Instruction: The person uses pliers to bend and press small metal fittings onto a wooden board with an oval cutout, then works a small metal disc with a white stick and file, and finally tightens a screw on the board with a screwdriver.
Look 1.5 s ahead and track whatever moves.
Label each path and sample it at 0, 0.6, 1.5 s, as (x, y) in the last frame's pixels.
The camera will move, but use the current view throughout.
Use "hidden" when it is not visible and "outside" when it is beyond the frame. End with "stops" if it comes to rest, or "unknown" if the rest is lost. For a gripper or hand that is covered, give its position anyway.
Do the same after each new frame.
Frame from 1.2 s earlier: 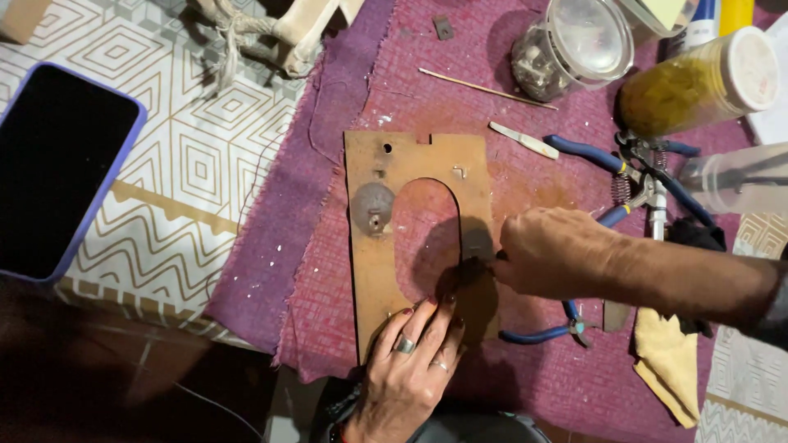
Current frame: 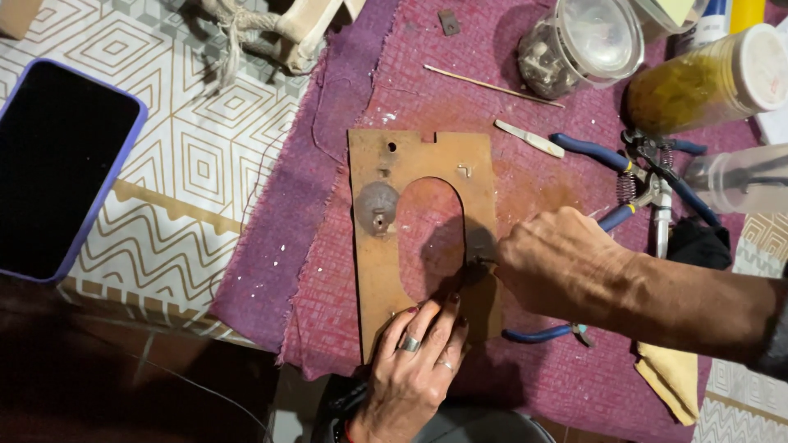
small dark-handled screwdriver: (490, 261) (508, 259) (503, 255)

